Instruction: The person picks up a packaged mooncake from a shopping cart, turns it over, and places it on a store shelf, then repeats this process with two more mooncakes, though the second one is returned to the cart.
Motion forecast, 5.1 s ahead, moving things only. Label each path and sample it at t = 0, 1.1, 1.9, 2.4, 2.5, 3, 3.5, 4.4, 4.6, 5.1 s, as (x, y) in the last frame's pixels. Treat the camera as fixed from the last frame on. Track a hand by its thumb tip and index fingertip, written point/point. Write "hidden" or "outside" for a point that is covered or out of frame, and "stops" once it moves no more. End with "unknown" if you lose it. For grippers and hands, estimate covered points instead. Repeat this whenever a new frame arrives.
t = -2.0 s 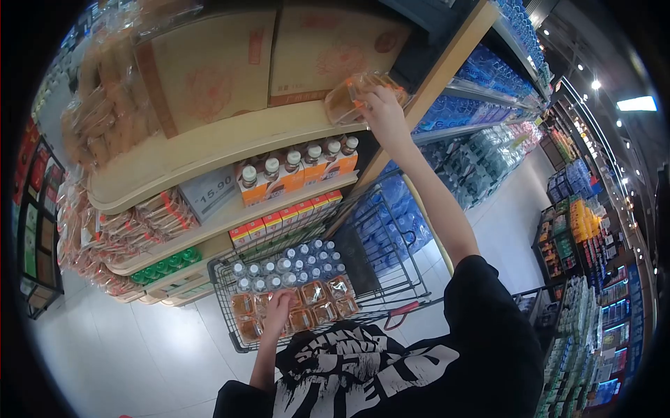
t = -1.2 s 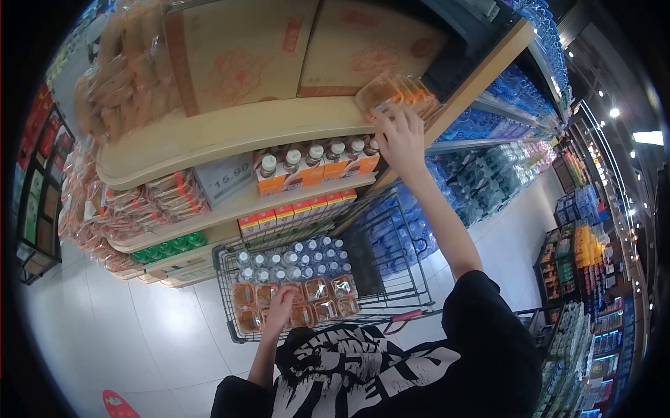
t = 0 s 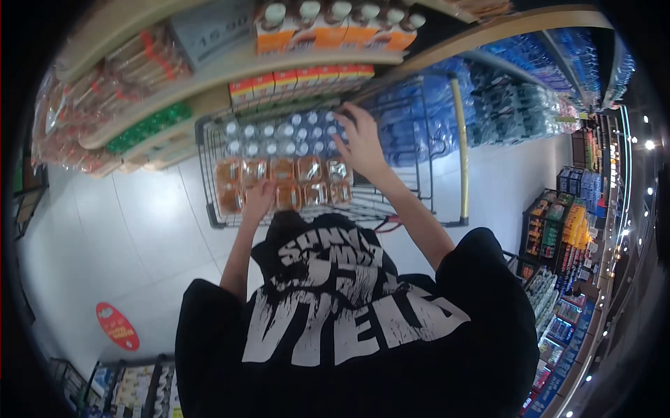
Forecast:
mooncake in clear plastic package: (230, 199) (230, 199) (231, 201) (233, 207) (234, 208) (233, 189) (271, 198) (273, 213) (283, 209) (295, 206)
left hand: (271, 185)/(271, 184) (287, 171)/(282, 176) (237, 196)/(234, 188) (226, 200)/(227, 194) (227, 203)/(228, 198) (223, 193)/(223, 191) (256, 202)/(254, 200) (257, 217)/(256, 215) (266, 212)/(264, 209) (277, 215)/(274, 211)
right hand: (338, 134)/(338, 115) (338, 205)/(344, 215) stops

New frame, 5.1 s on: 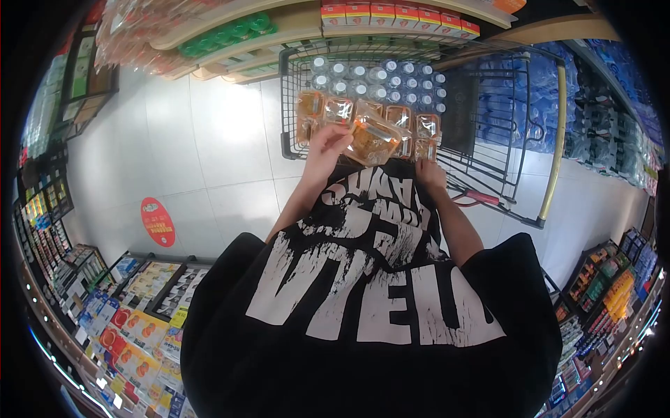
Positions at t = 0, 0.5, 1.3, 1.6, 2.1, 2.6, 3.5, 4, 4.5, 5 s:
mooncake in clear plastic package: (373, 139) (416, 145) (412, 145) (404, 143) (383, 154) (385, 146) (341, 168) (347, 169) (383, 156) (429, 121)
left hand: (350, 139)/(348, 135) (397, 147)/(391, 139) (356, 134)/(366, 124) (343, 137)/(357, 129) (332, 149)/(342, 135) (325, 146)/(335, 126) (310, 125)/(375, 124) (317, 130)/(369, 128) (334, 127)/(353, 117) (364, 96)/(384, 84)
right hand: (419, 159)/(423, 167) (449, 125)/(417, 118) (459, 128)/(418, 117) (452, 131)/(416, 112) (425, 150)/(401, 125) (440, 138)/(399, 117) (478, 180)/(449, 175) (408, 176)/(384, 153) (423, 151)/(411, 132) (451, 142)/(466, 122)

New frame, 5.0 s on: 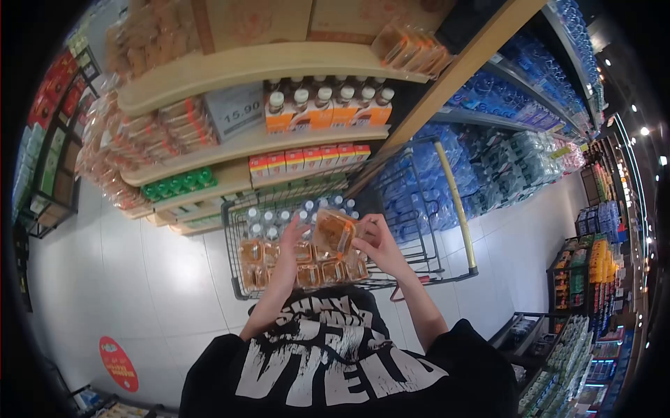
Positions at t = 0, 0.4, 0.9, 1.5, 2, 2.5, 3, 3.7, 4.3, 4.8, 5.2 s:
mooncake in clear plastic package: (334, 232) (388, 99) (377, 39) (360, 45) hidden hidden hidden hidden hidden hidden hidden
left hand: (286, 227)/(300, 217) (296, 241)/(310, 239) (275, 256)/(289, 255) (270, 273)/(278, 273) (270, 325)/(274, 325) (285, 304)/(285, 305) (277, 306)/(277, 307) (253, 272)/(247, 275) (259, 267)/(250, 270) (253, 276)/(249, 280) (248, 279)/(249, 280)
right hand: (355, 241)/(361, 223) (405, 118)/(420, 102) (383, 47)/(397, 33) (361, 106)/(379, 84) (319, 284)/(325, 277) (318, 288)/(322, 284) stops

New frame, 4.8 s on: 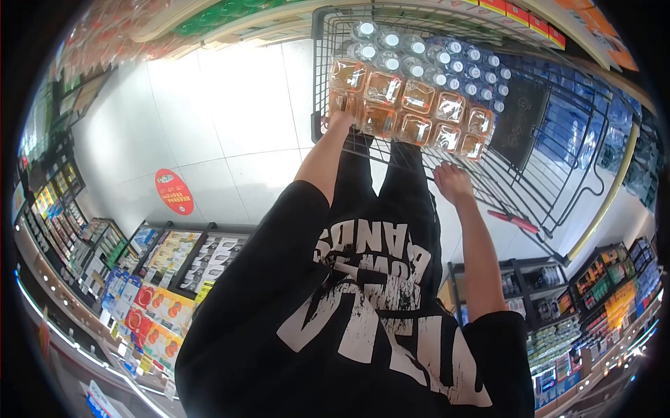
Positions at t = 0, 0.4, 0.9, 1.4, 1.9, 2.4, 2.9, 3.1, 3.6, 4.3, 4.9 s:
mooncake in clear plastic package: (344, 106) (347, 104) (348, 105) (347, 104) (347, 103) (361, 126) (430, 171) (435, 183) (469, 196) (435, 191) (410, 201)
left hand: (347, 118)/(340, 120) (338, 115)/(339, 115) (349, 118)/(337, 116) (346, 115)/(332, 112) (347, 108)/(344, 115) (350, 133)/(343, 148) (423, 228)/(411, 224) (440, 238)/(430, 233) (466, 263)/(455, 257) (387, 219)/(415, 207) (351, 236)/(385, 210)
right hand: (434, 174)/(440, 175) (433, 172)/(440, 174) (437, 173)/(440, 174) (436, 172)/(440, 174) (435, 170)/(440, 173) (436, 169)/(440, 171) (435, 167)/(440, 164) (458, 173)/(451, 164) (511, 196)/(480, 190) (498, 231)/(475, 187) (469, 236)/(435, 191)

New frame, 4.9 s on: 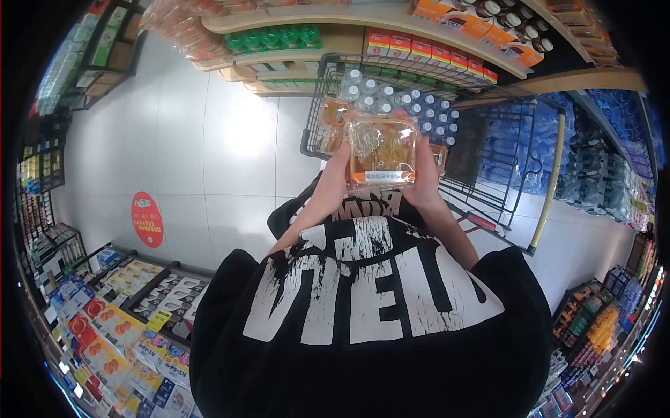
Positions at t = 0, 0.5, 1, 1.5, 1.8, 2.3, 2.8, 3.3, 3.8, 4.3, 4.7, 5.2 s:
mooncake in clear plastic package: (381, 152) (377, 152) (378, 149) (377, 148) (381, 149) (393, 158) (348, 154) (393, 141) (401, 139) (407, 122) (411, 137) (422, 107)
right hand: (422, 134)/(396, 115) (405, 141)/(396, 112) (411, 131)/(394, 113) (418, 125)/(393, 113) (414, 122)/(392, 109) (418, 122)/(393, 114) (445, 121)/(411, 115) (439, 125)/(415, 112) (446, 118)/(415, 105) (430, 130)/(404, 122) (431, 146)/(452, 109) (421, 143)/(455, 93)

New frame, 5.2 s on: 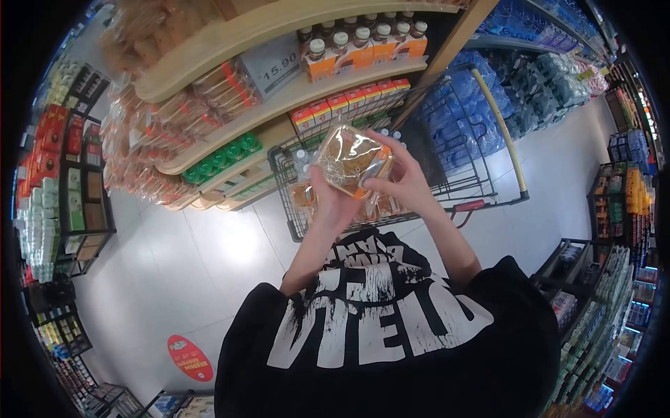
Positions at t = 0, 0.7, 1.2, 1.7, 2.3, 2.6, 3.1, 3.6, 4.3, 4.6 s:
mooncake in clear plastic package: (353, 161) outside outside outside hidden hidden hidden hidden hidden hidden
left hand: (308, 160)/(349, 142) (336, 208)/(357, 208) (329, 207)/(350, 208) (327, 207)/(346, 207) (323, 219)/(324, 217) (316, 230)/(313, 229) (315, 224)/(310, 227) (316, 219)/(313, 223) (319, 222)/(316, 223) (325, 248)/(318, 248)
right hand: (367, 188)/(368, 135) outside outside outside (367, 219)/(371, 214) (372, 217)/(377, 219) (374, 219)/(381, 223) (374, 219)/(381, 224) (373, 218)/(382, 222) (367, 216)/(367, 209)

